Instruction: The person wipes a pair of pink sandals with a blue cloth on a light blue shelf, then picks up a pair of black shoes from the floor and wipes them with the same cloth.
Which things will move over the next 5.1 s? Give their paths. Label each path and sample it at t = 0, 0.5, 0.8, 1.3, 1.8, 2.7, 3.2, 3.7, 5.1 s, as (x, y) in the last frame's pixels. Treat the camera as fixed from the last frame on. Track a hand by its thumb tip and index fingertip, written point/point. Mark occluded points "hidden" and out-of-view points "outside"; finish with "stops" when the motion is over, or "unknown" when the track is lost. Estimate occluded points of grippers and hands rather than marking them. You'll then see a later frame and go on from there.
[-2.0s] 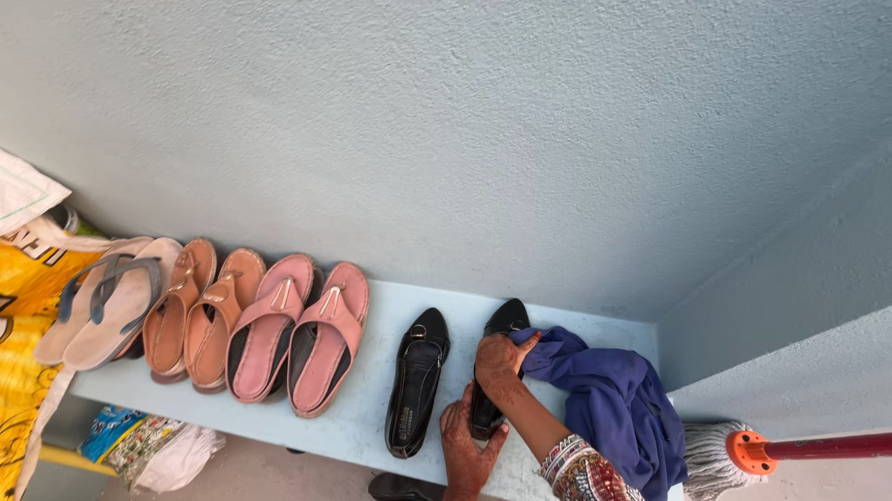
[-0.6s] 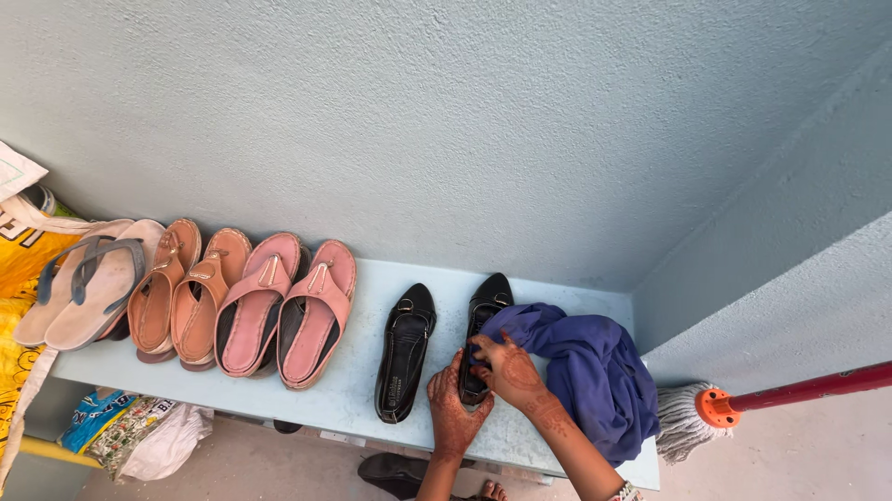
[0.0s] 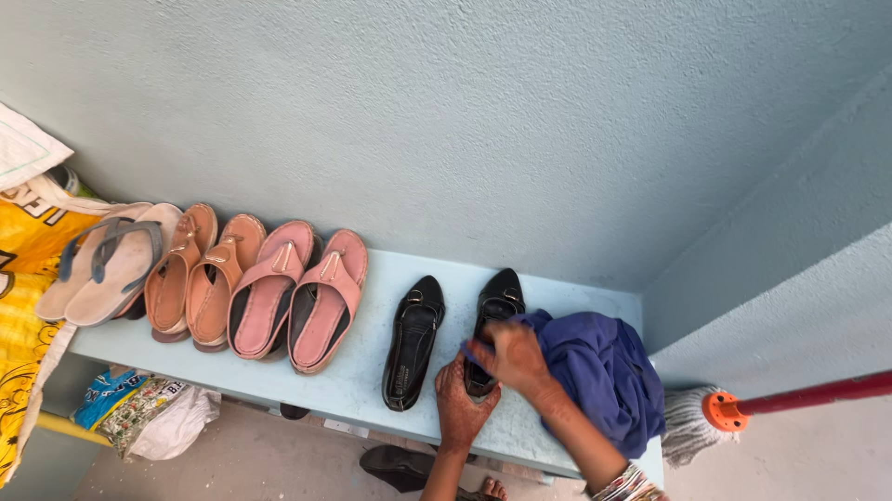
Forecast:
left hand: (501, 387)/(465, 346) (484, 377)/(463, 347) (476, 378)/(464, 346) (494, 382)/(466, 350) (501, 389)/(469, 349) (494, 376)/(468, 348) (499, 380)/(465, 345) (494, 385)/(464, 344) (497, 395)/(469, 345)
right hand: (472, 345)/(484, 339) (481, 395)/(487, 372) (478, 388)/(479, 374) (458, 369)/(470, 367) (569, 310)/(554, 320) (503, 344)/(515, 325) (493, 378)/(497, 382) (489, 393)/(493, 385) (505, 340)/(515, 335)

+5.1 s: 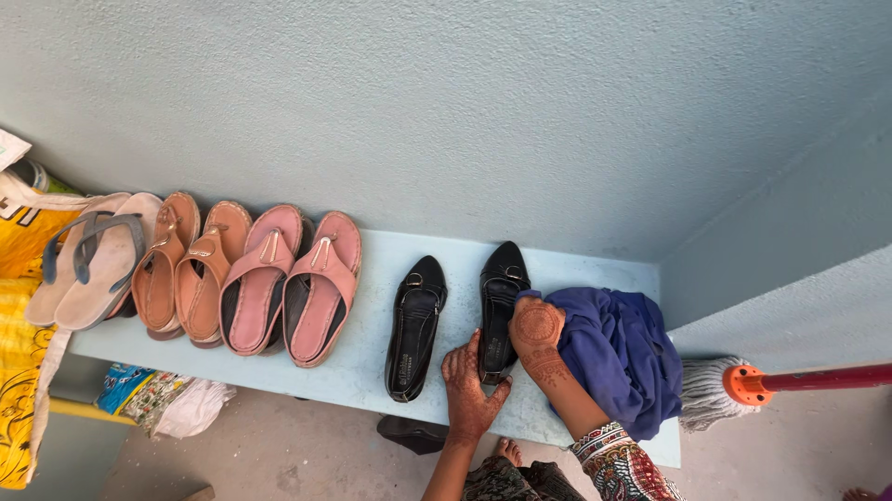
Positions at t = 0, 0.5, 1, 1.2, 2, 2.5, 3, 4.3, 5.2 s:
blue cloth: (613, 354) (618, 364) (600, 349) (599, 360) (611, 364) (592, 364) (598, 363) (610, 353) (607, 341)
left hand: (509, 381)/(477, 332) (517, 377)/(470, 340) (515, 381)/(481, 352) (506, 369)/(475, 340) (520, 376)/(484, 352) (491, 364)/(480, 348) (502, 366)/(480, 345) (516, 367)/(478, 347) (520, 366)/(480, 349)
right hand: (516, 319)/(526, 313) (506, 291)/(537, 310) (479, 353)/(484, 328) (484, 381)/(479, 343) (609, 374)/(618, 364) (497, 393)/(495, 344) (508, 385)/(500, 358) (643, 307)/(616, 292) (509, 278)/(548, 249)

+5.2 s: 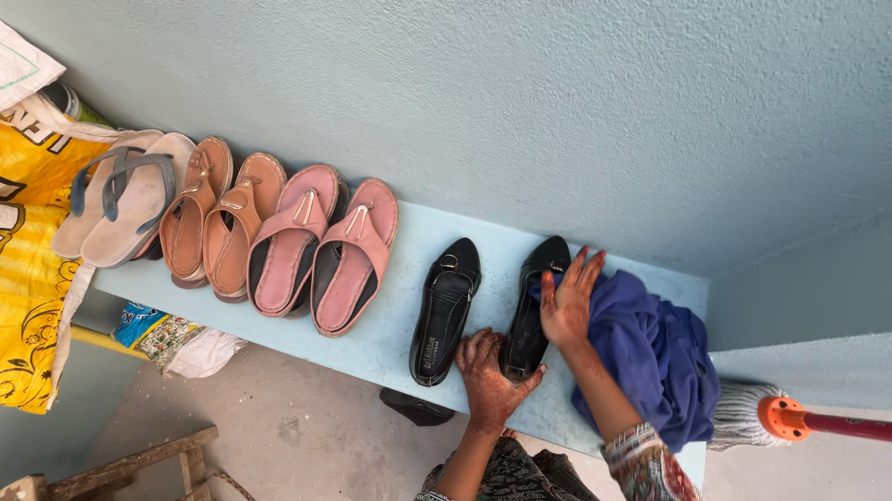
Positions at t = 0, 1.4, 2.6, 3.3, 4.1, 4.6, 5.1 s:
blue cloth: (641, 355) (638, 380) (631, 364) (637, 371) (641, 364) (634, 359) (638, 365)
left hand: (545, 368)/(504, 343) (528, 370)/(496, 330) (521, 361)/(489, 331) (534, 370)/(496, 330) stops
right hand: (544, 274)/(589, 249) (642, 334)/(647, 329) (491, 288)/(537, 276) (590, 309)/(581, 306) (565, 266)/(580, 265) (615, 261)/(604, 264) (550, 304)/(547, 273)

